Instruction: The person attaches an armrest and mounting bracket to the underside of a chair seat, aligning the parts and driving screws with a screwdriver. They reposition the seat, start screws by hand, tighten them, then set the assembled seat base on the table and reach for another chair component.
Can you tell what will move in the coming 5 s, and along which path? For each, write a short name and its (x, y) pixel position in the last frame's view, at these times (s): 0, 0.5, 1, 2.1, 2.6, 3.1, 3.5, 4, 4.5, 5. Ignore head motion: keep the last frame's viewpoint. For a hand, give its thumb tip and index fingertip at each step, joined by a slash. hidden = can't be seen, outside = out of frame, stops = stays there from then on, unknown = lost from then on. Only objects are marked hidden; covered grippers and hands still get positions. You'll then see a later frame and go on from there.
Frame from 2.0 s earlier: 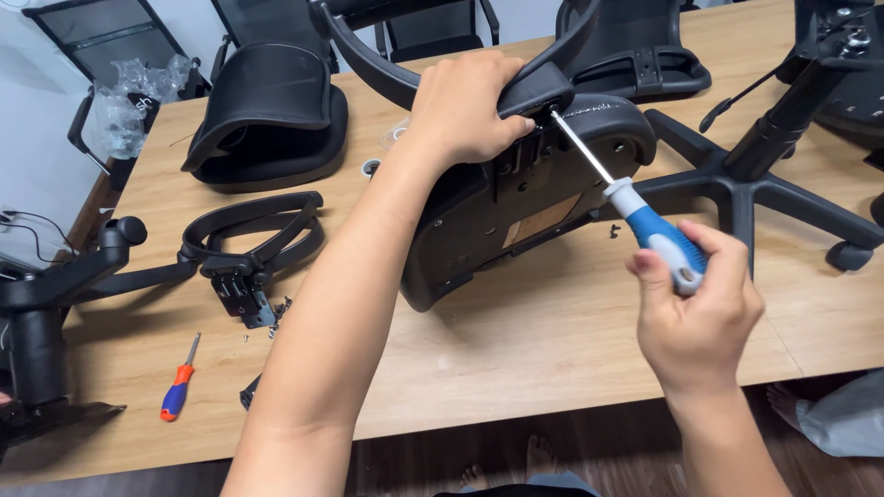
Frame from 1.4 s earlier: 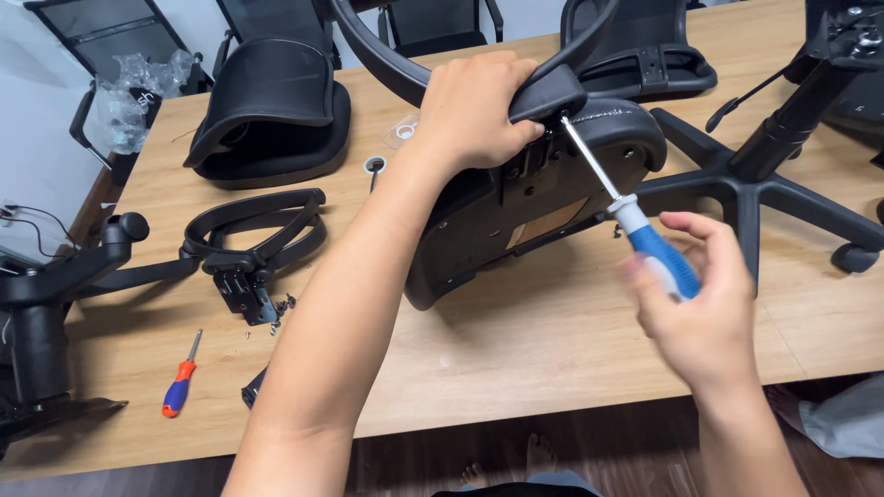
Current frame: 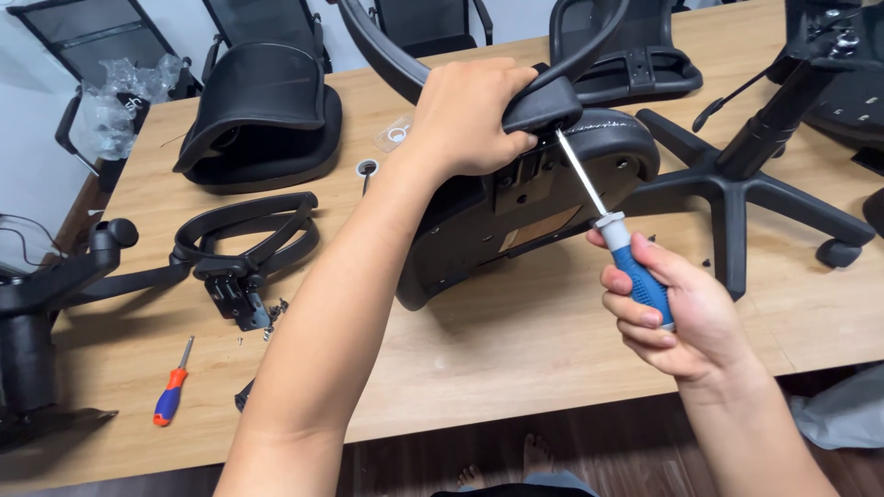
blue and grey screwdriver: (615, 233) (614, 230) (615, 227) (614, 283) (602, 287) (610, 291) stops
black chair seat: (522, 211) (520, 209) (522, 203) (527, 190) (532, 170) (531, 164) (520, 171) (530, 144) (539, 171) (529, 194)
black loop armrest: (532, 97) (528, 96) (527, 94) (500, 88) (499, 89) (494, 93) (471, 90) (500, 76) (520, 74) (521, 79)
small black screw: hidden hidden hidden hidden hidden hidden hidden hidden (688, 92) (506, 128)
left hand: (529, 141)/(533, 83) (528, 141)/(530, 83) (525, 137)/(527, 79) (512, 122)/(478, 84) (506, 121)/(477, 84) (495, 115)/(467, 87) (475, 125)/(453, 87) (488, 97)/(483, 68) (487, 86)/(493, 73) (491, 83)/(491, 76)
right hand: (642, 239)/(600, 238) (640, 235)/(593, 237) (605, 245)/(601, 244) (612, 295)/(617, 287) (600, 301)/(607, 292) (611, 274)/(620, 276) (659, 258)/(661, 255) (652, 261)/(650, 252) (673, 97)/(678, 91) (499, 140)/(506, 126)

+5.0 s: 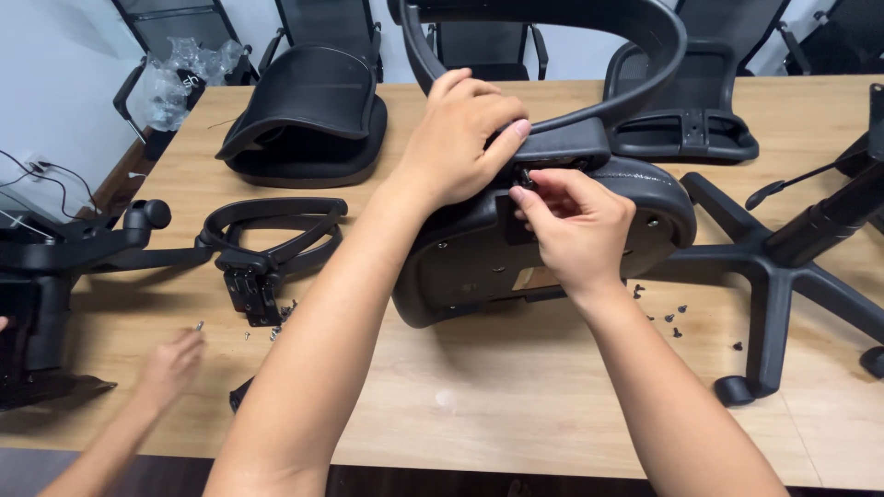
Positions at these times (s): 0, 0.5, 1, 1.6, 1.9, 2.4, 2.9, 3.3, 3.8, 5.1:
black chair seat: (539, 248) (534, 249) (516, 250) (517, 248) (511, 240) stops
black loop armrest: (550, 133) (549, 132) (542, 140) (540, 138) (535, 133) (533, 132) (534, 138) (533, 134) (533, 139) (529, 132)
left hand: (518, 132)/(519, 124) (513, 174)/(524, 120) (512, 159)/(522, 132) (502, 142)/(521, 120) (495, 138)/(511, 119) (495, 144)/(508, 127) (496, 149)/(509, 129) (504, 174)/(510, 125) (505, 121)/(498, 136) (502, 110)/(493, 132)
right hand: (516, 189)/(527, 177) (519, 179)/(540, 167) (515, 171)/(536, 196) (513, 171)/(527, 184) (511, 166)/(528, 167) (506, 170)/(525, 175) (507, 176)/(525, 174) (510, 178)/(527, 182) (499, 178)/(516, 180) (501, 176)/(519, 169)

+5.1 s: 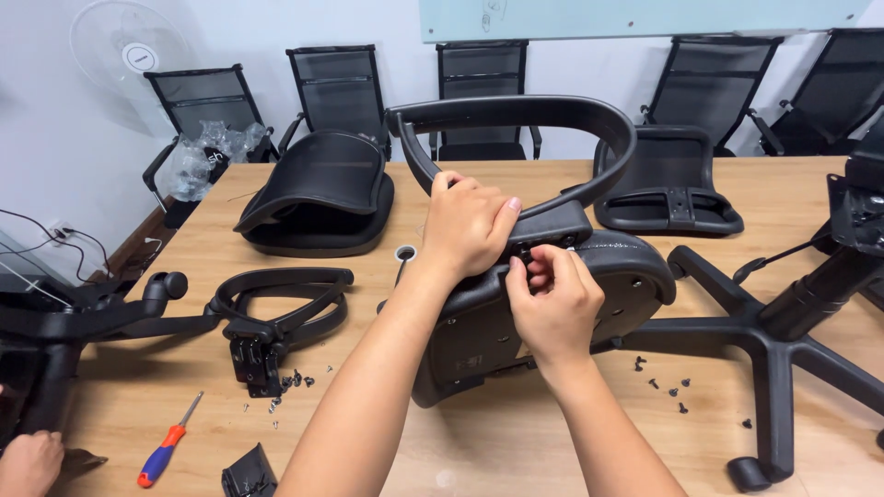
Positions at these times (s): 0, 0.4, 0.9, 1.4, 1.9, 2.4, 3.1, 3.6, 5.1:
blue and grey screwdriver: hidden hidden hidden hidden hidden hidden hidden (622, 432) (599, 360)
right hand: (515, 257)/(531, 252) (515, 252)/(532, 260) (515, 247)/(536, 258) (513, 252)/(532, 264) (514, 250)/(535, 258) (520, 241)/(539, 255) (529, 278)/(546, 295) (622, 433)/(645, 418) (606, 407)/(622, 373)

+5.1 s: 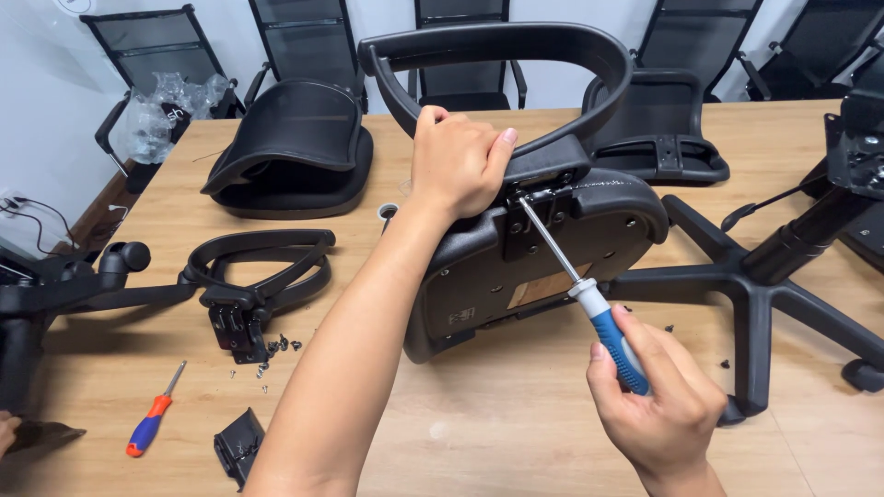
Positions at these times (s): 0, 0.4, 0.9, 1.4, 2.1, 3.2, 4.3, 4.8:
blue and grey screwdriver: (591, 300) (581, 303) (581, 304) (571, 305) (571, 307) (557, 305) stops
right hand: (600, 343)/(617, 308) (626, 341)/(590, 322) (619, 323)/(574, 324) (603, 328)/(573, 321) (610, 324)/(580, 320) (589, 345)/(569, 321) (582, 355)/(568, 332) (583, 355)/(566, 329)

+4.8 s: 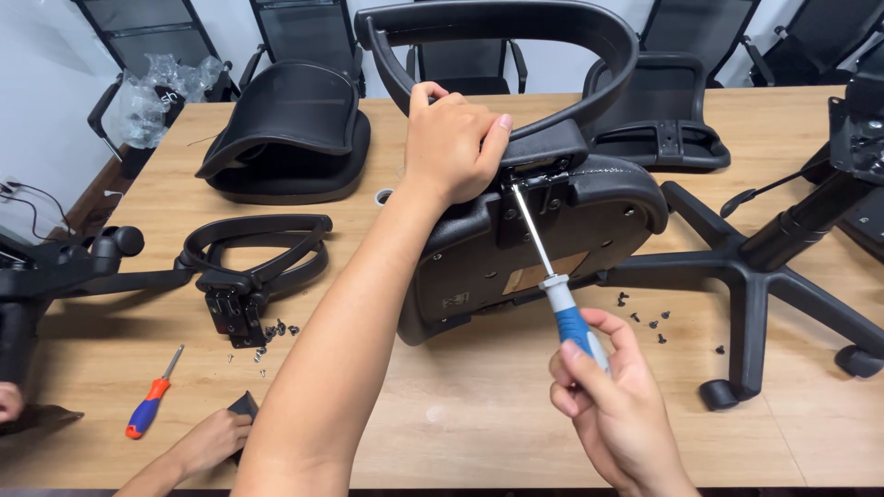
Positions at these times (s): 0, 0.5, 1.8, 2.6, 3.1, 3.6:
right hand: (585, 346)/(568, 320) (589, 336)/(567, 327) (597, 343)/(569, 334) (615, 329)/(557, 334) (611, 341)/(563, 328) (610, 337)/(552, 344)

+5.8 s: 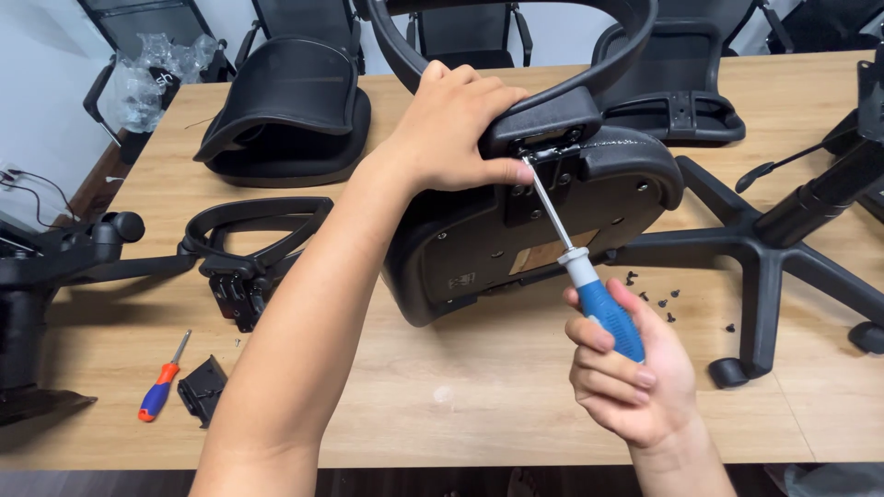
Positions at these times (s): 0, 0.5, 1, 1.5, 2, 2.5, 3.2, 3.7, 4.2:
blue and grey screwdriver: (580, 269) (589, 263) (577, 275) (590, 270) (601, 262) (595, 261) (596, 264) (581, 272) (580, 272)
left hand: (526, 184)/(526, 100) (526, 165)/(524, 98) (519, 190)/(529, 94) (523, 192)/(530, 103) (525, 184)/(526, 94) (526, 173)/(520, 97) (530, 172)/(525, 97) (520, 172)/(520, 99) (522, 167)/(521, 95)
right hand: (616, 290)/(577, 299) (592, 317)/(616, 290) (635, 306)/(592, 306) (580, 314)/(620, 281) (650, 283)/(609, 307) (591, 303)/(631, 274) (593, 291)/(600, 267) (585, 298)/(572, 276) (594, 298)/(576, 272)

